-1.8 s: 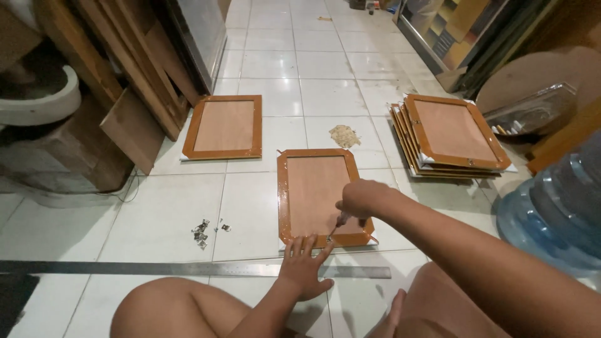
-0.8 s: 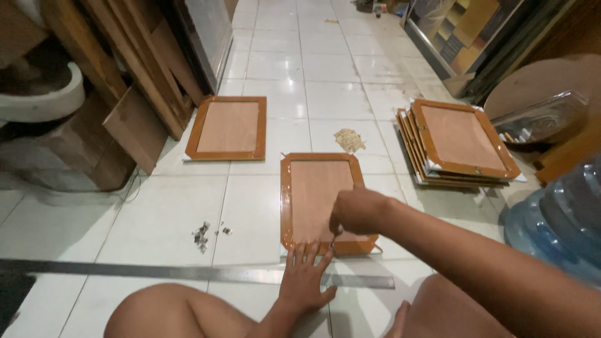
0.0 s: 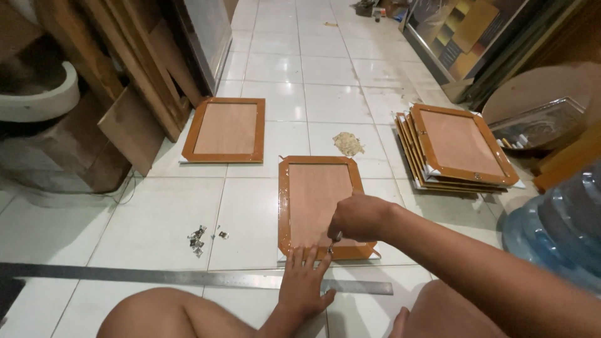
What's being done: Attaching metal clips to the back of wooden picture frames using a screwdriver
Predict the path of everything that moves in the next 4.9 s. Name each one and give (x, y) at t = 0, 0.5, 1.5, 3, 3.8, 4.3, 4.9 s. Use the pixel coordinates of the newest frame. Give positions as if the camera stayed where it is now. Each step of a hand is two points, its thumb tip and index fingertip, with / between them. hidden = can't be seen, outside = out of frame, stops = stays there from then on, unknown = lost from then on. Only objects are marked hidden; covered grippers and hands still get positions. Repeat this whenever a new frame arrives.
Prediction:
right hand: (345, 228)/(337, 242) (346, 230)/(337, 225) (346, 236)/(335, 242) (344, 237)/(338, 241) (341, 226)/(346, 238) (333, 221)/(342, 235) (348, 235)/(346, 243)

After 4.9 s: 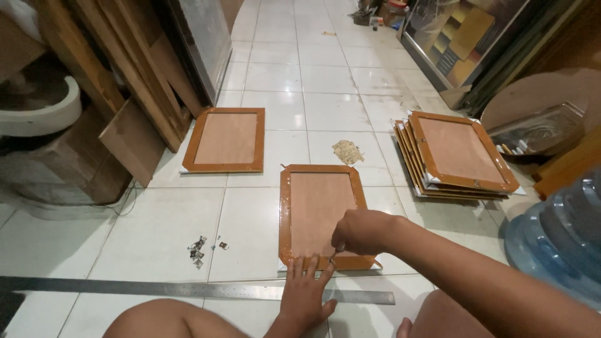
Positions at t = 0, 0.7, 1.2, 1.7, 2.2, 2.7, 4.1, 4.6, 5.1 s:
right hand: (348, 243)/(346, 252) (339, 242)/(336, 251) (353, 236)/(339, 251) (344, 244)/(339, 245) (344, 235)/(346, 251) (334, 234)/(337, 249) (336, 230)/(343, 246) (361, 231)/(343, 245) (334, 235)/(344, 248)

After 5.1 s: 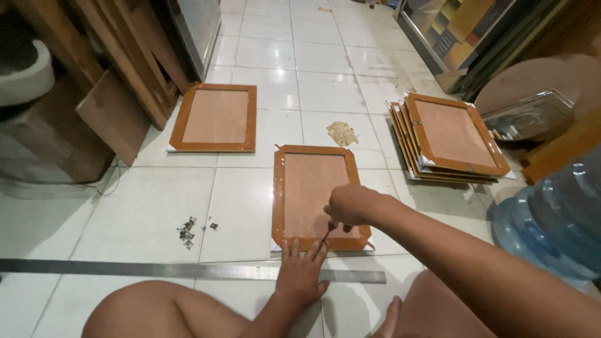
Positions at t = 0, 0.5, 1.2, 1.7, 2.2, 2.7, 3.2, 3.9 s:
red-handled screwdriver: (332, 224) (332, 230) (337, 227) (335, 224) (418, 222) (389, 232) (376, 223) (395, 206)
left hand: (328, 283)/(326, 242) (332, 291)/(326, 244) (327, 285)/(325, 246) (328, 290)/(326, 246) (268, 239)/(269, 216) (283, 208)/(276, 188) (286, 202)/(284, 182) (300, 231)/(284, 206)
right hand: (328, 218)/(338, 231) (343, 221)/(336, 230) (349, 214)/(331, 229) (335, 210)/(336, 225) (421, 227)/(412, 224) (380, 247)/(372, 242) (368, 231)/(361, 231) (383, 212)/(379, 199)

